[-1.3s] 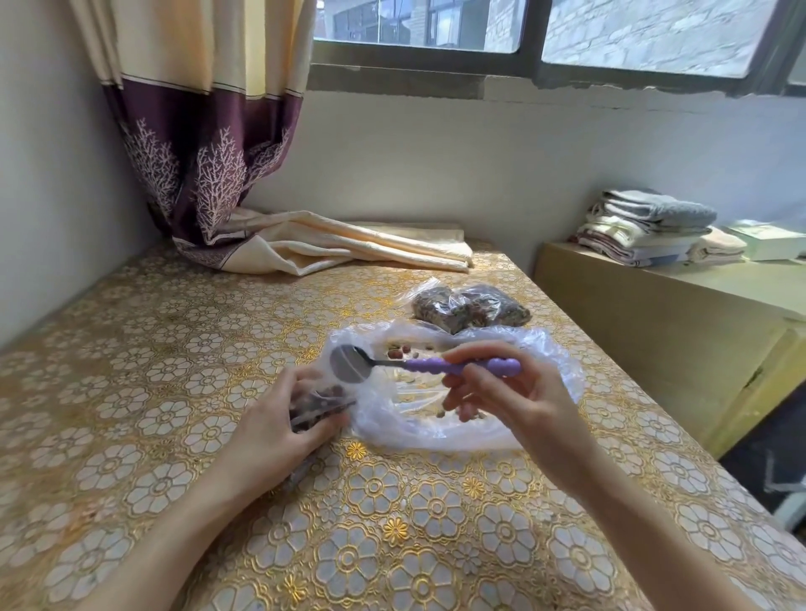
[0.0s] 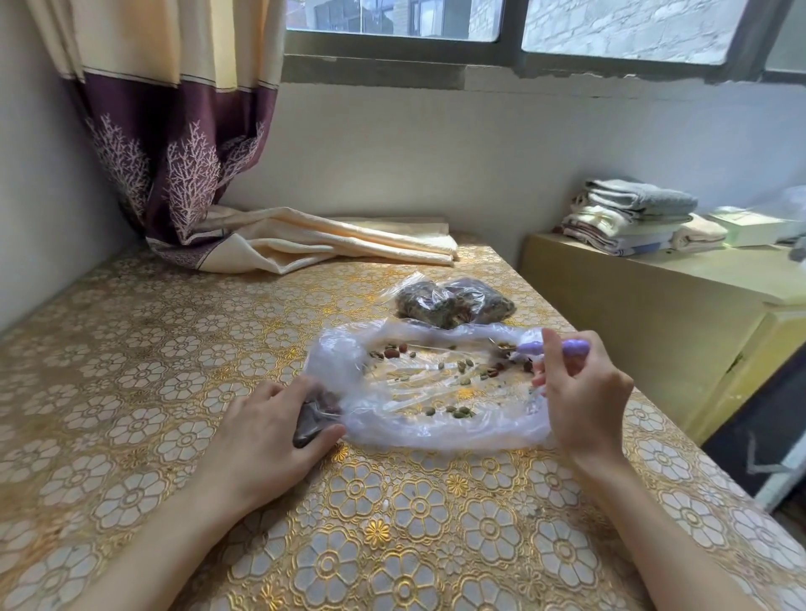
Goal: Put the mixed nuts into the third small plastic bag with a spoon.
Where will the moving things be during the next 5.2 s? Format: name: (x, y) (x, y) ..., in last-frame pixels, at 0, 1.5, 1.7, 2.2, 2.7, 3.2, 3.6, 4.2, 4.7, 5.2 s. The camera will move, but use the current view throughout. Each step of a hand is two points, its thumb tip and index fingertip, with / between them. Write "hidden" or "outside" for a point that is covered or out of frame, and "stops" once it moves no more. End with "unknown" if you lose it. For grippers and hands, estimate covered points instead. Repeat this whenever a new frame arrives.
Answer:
metal spoon with purple handle: (534, 349) (419, 366) (383, 376) (410, 341) (533, 353) (532, 351) (546, 360) (540, 353) (547, 361) (547, 357)
small clear plastic bag of nuts: (320, 406) (308, 402) (298, 400) (289, 391) (311, 405) stops
left hand: (348, 429)/(331, 395) (338, 420)/(325, 393) (351, 414)/(318, 379) (329, 404)/(296, 361) (335, 425)/(328, 390) (340, 427)/(333, 390) (338, 430)/(332, 395) stops
right hand: (545, 331)/(546, 345) (457, 362)/(447, 362) (417, 378)/(407, 367) (464, 345)/(442, 334) (574, 333)/(558, 351) (548, 343)/(539, 347) (570, 362)/(561, 356) (570, 338)/(556, 351) (573, 358)/(565, 356) (573, 347)/(564, 350)

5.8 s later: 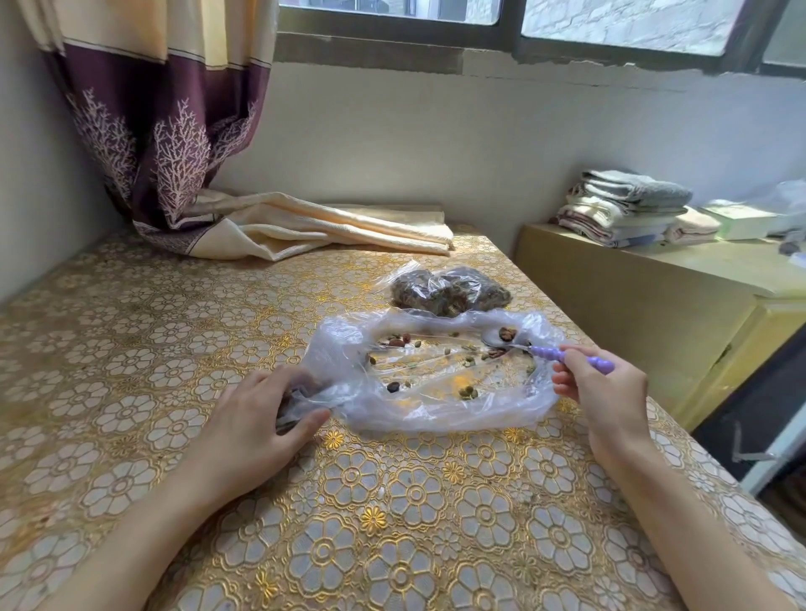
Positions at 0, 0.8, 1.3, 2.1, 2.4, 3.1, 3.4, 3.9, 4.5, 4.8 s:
metal spoon with purple handle: (547, 353) (522, 343) (391, 363) (494, 306) (474, 322) (431, 331) (453, 319) (386, 310) (412, 291) (465, 328)
small clear plastic bag of nuts: (306, 394) (305, 394) (303, 391) (259, 350) (275, 351) (303, 351) (292, 346) (293, 354) (301, 343) (300, 340)
left hand: (328, 414)/(322, 388) (326, 415)/(320, 392) (334, 415)/(313, 362) (265, 313)/(262, 308) (287, 309)/(276, 306) (328, 403)/(302, 343) (287, 379)/(291, 344) (306, 382)/(287, 313) (297, 369)/(291, 338) (284, 364)/(285, 345)
right hand: (564, 352)/(558, 346) (550, 342)/(533, 343) (423, 364)/(406, 350) (522, 291)/(506, 299) (494, 310)/(484, 318) (456, 320)/(446, 330) (483, 310)/(468, 316) (417, 309)/(402, 304) (457, 298)/(435, 289) (496, 303)/(482, 323)

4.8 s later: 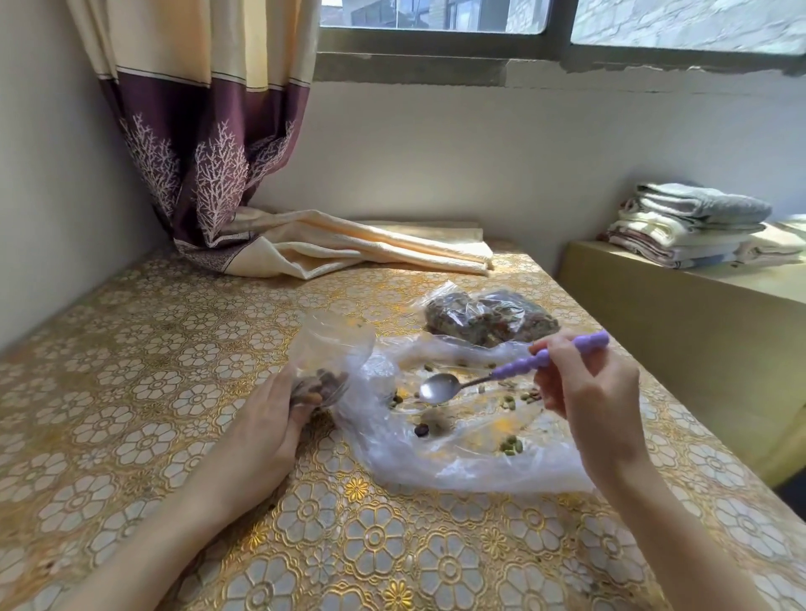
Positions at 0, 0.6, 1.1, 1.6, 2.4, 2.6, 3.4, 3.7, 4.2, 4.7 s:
metal spoon with purple handle: (510, 369) (447, 390) (480, 381) (440, 348) (516, 374) (511, 383) (472, 399) (501, 356) (429, 359) (586, 361)
small clear plastic bag of nuts: (326, 370) (327, 371) (328, 373) (329, 382) stops
left hand: (308, 397)/(311, 375) (312, 403)/(309, 375) (313, 403)/(309, 375) (321, 405)/(320, 369) (330, 418)/(315, 355) stops
right hand: (547, 341)/(530, 364) (468, 378)/(450, 398) (528, 369)/(509, 374) (479, 348)/(455, 336) (543, 350)/(530, 365) (542, 358)/(529, 373) (518, 385)/(503, 393) (540, 346)/(526, 357) (475, 367)/(452, 346) (633, 324)/(614, 338)

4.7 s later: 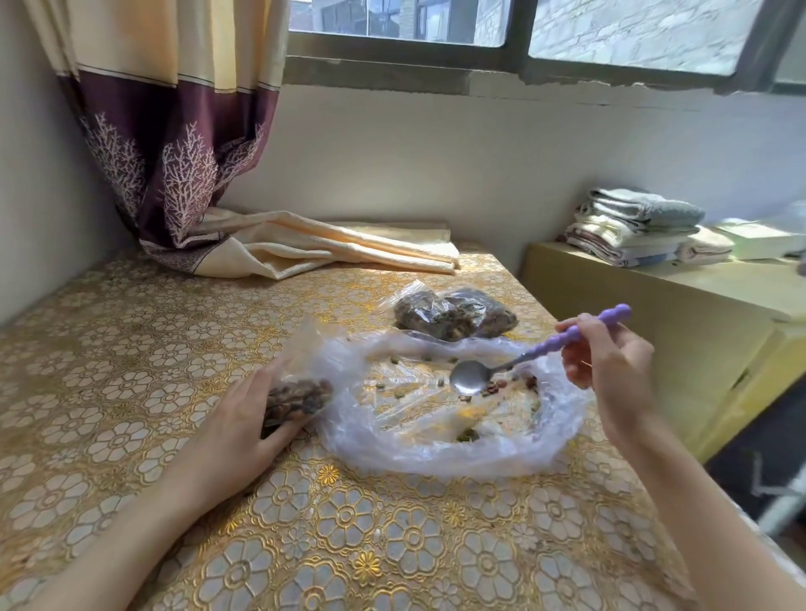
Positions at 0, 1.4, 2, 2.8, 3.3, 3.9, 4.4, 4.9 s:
metal spoon with purple handle: (536, 350) (471, 390) (386, 324) (578, 359) (556, 378) (450, 407) (476, 369) (388, 340)
left hand: (306, 412)/(290, 350) (304, 417)/(292, 355) (305, 415)/(292, 366) (303, 420)/(290, 379) stops
right hand: (576, 316)/(559, 329) (508, 363)/(495, 376) (421, 307)/(403, 310) (609, 343)/(593, 349) (592, 366)/(574, 376) (480, 389)/(456, 409) (516, 355)/(500, 370) (425, 333)/(407, 327)

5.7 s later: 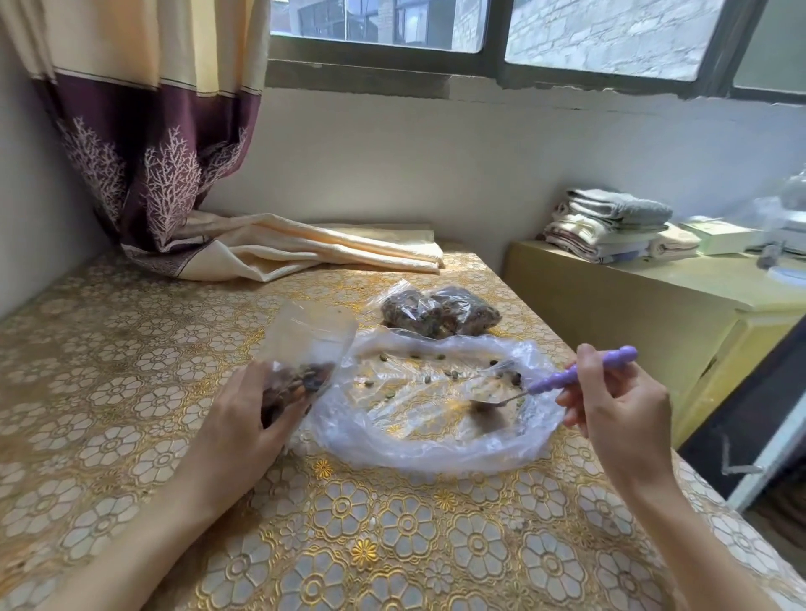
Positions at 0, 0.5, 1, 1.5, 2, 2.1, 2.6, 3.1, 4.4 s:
metal spoon with purple handle: (547, 384) (562, 399) (557, 388) (543, 377) (549, 378) (549, 381) (494, 352) (421, 371) (549, 367)
small clear plastic bag of nuts: (304, 367) (341, 394) (343, 396) (344, 395) (342, 395) (339, 393) (340, 393) (334, 401) (341, 399)
left hand: (307, 404)/(291, 380) (337, 429)/(329, 414) (339, 429)/(324, 417) (340, 432)/(325, 420) (339, 437)/(325, 420) (336, 433)/(324, 414) (337, 434)/(326, 406) (343, 437)/(324, 401) (345, 441)/(337, 396)
right hand: (582, 343)/(557, 377) (580, 360)/(570, 393) (551, 372)/(556, 405) (554, 367)/(542, 371) (568, 379)/(556, 370) (569, 381)/(557, 373) (525, 351)/(505, 348) (451, 379)/(428, 367) (576, 344)/(552, 367)

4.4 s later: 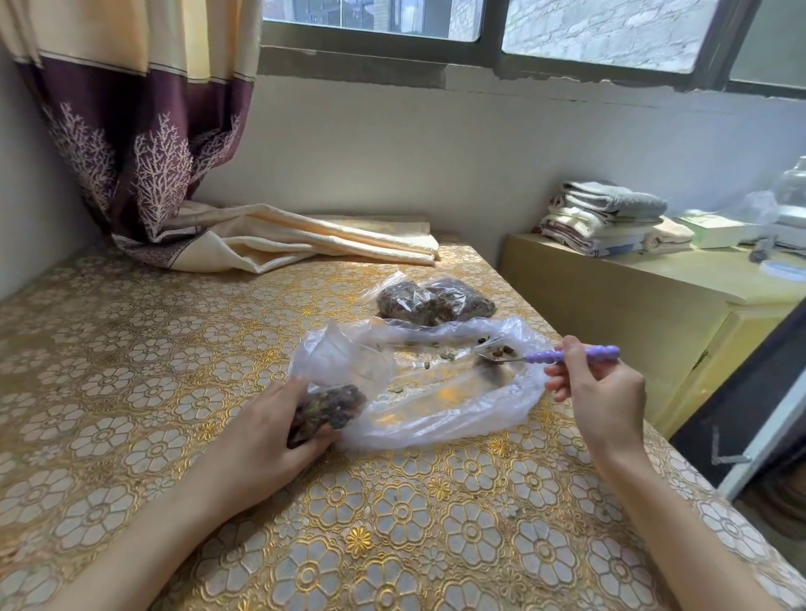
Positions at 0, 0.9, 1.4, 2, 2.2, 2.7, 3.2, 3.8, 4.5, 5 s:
metal spoon with purple handle: (543, 357) (542, 359) (546, 375) (432, 353) (403, 351) (502, 319) (475, 353) (413, 366) (409, 360) (501, 335)
small clear plastic bag of nuts: (335, 389) (329, 395) (327, 396) (323, 391) (314, 385) (249, 367) (295, 382) (301, 384) stops
left hand: (339, 430)/(332, 386) (332, 433)/(320, 399) (332, 433)/(323, 394) (329, 431)/(322, 385) (332, 423)/(319, 376) (277, 363)/(258, 327) (312, 391)/(304, 405) (311, 392)/(303, 410) (311, 394)/(307, 396) (309, 391)/(303, 403)
right hand: (570, 334)/(546, 357) (555, 359)/(550, 350) (567, 375)/(554, 365) (452, 358)/(442, 346) (434, 369)/(412, 348) (546, 286)/(512, 304) (505, 316)/(486, 344) (443, 338)/(427, 362) (432, 335)/(408, 367) (527, 323)/(510, 331)

